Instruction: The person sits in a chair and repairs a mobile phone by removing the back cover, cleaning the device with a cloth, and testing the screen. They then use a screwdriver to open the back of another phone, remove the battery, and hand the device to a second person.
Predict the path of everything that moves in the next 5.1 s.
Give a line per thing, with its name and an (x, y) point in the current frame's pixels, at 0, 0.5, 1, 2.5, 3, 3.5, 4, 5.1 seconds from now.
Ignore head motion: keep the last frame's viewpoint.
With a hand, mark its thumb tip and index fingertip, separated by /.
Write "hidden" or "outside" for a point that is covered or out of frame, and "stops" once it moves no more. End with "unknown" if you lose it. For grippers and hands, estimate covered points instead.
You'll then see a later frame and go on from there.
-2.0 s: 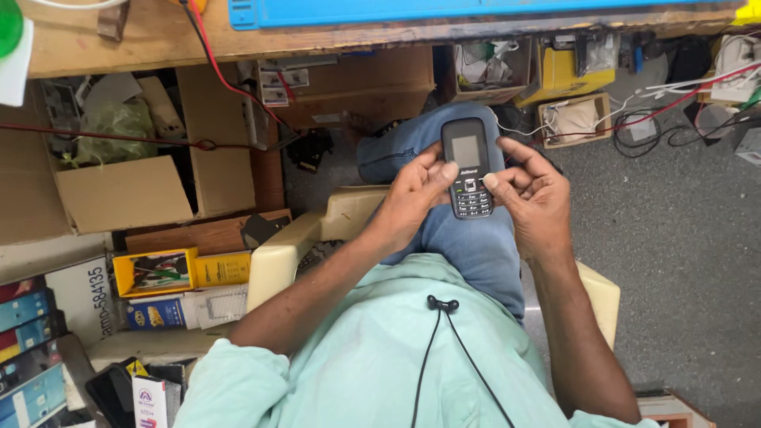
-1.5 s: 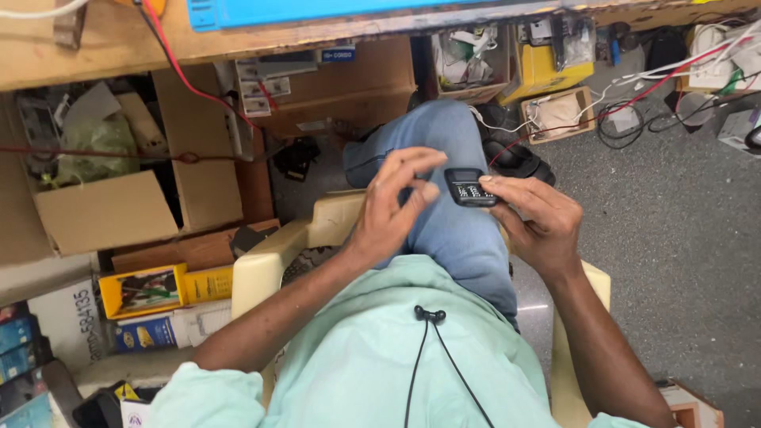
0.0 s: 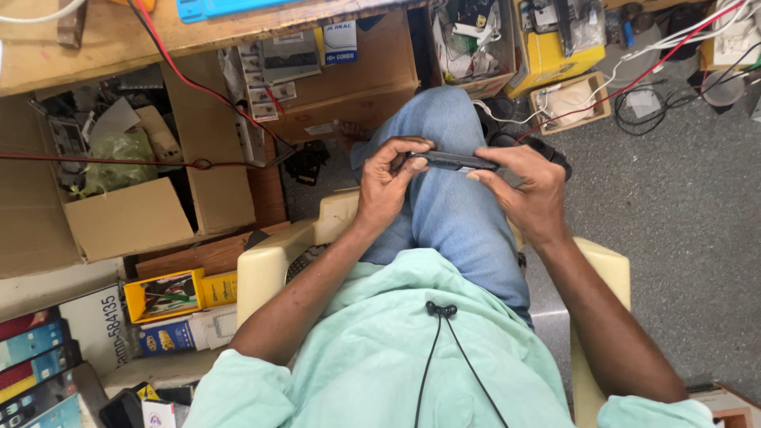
black keypad mobile phone: (453, 160) (474, 161) (459, 162) (473, 175) (475, 171) (477, 171) (469, 179) (460, 135)
left hand: (423, 161)/(425, 151) (457, 168)/(467, 147) (440, 168)/(443, 148) (436, 155)/(446, 130) (446, 172)/(478, 144) (466, 189)/(467, 145) (477, 207)/(464, 148) (454, 186)/(443, 102)
right hand: (472, 179)/(483, 148) (477, 171)/(482, 145) (470, 176)/(475, 156) (496, 204)/(501, 180) (499, 211)/(490, 198) (485, 203)/(476, 179) (545, 176)/(530, 155) (533, 140)/(531, 118)

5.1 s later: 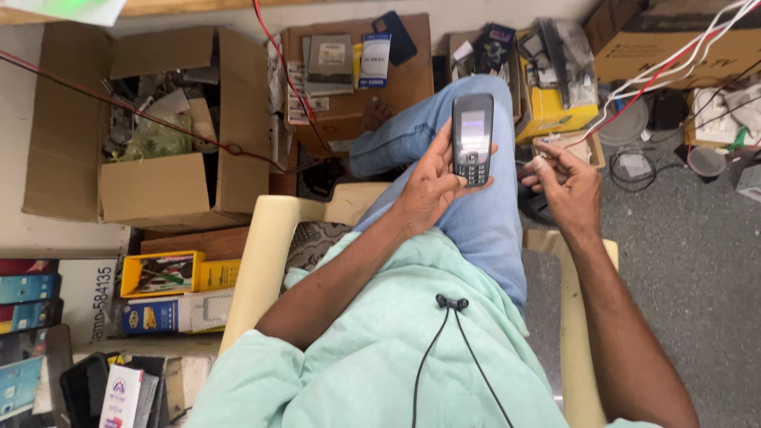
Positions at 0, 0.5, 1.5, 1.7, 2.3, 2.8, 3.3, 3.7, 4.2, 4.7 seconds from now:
black keypad mobile phone: (472, 140) (479, 149) (501, 168) (499, 166) stops
left hand: (461, 184)/(460, 112) (461, 202)/(473, 122) (473, 194)/(480, 151) (476, 194)/(481, 152) (476, 201)/(481, 156) (477, 204)/(482, 158) (478, 206)/(483, 159) (477, 208)/(482, 160) (474, 198)/(480, 154) (473, 196)/(479, 154)
right hand: (537, 160)/(536, 142) (538, 166)/(541, 146) (509, 190)/(506, 172) (504, 192)/(503, 174) (493, 202)/(502, 179) (490, 202)/(501, 180) (491, 203)/(500, 181) (493, 203)/(499, 182) stops

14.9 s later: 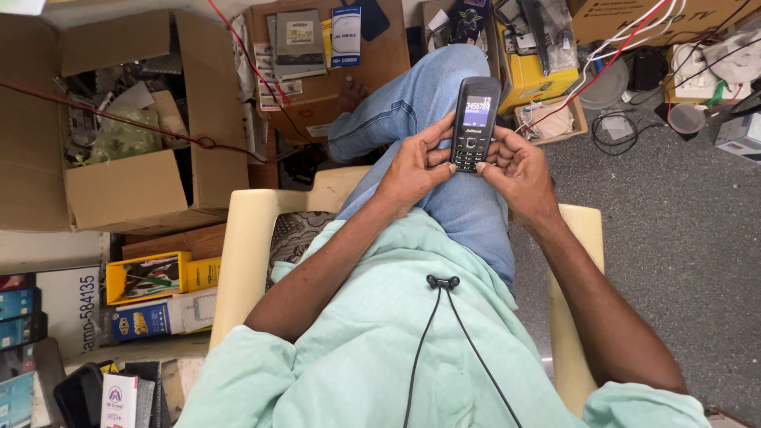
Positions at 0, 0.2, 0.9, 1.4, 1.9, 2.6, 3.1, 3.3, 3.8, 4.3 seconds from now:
left hand: (454, 171)/(454, 112) (455, 167)/(455, 107) (455, 169)/(453, 107) (454, 163)/(455, 101) (453, 167)/(453, 107) (455, 168)/(456, 107) (455, 150)/(455, 117) (447, 136)/(454, 116) (449, 139)/(456, 121) (453, 140)/(458, 118)

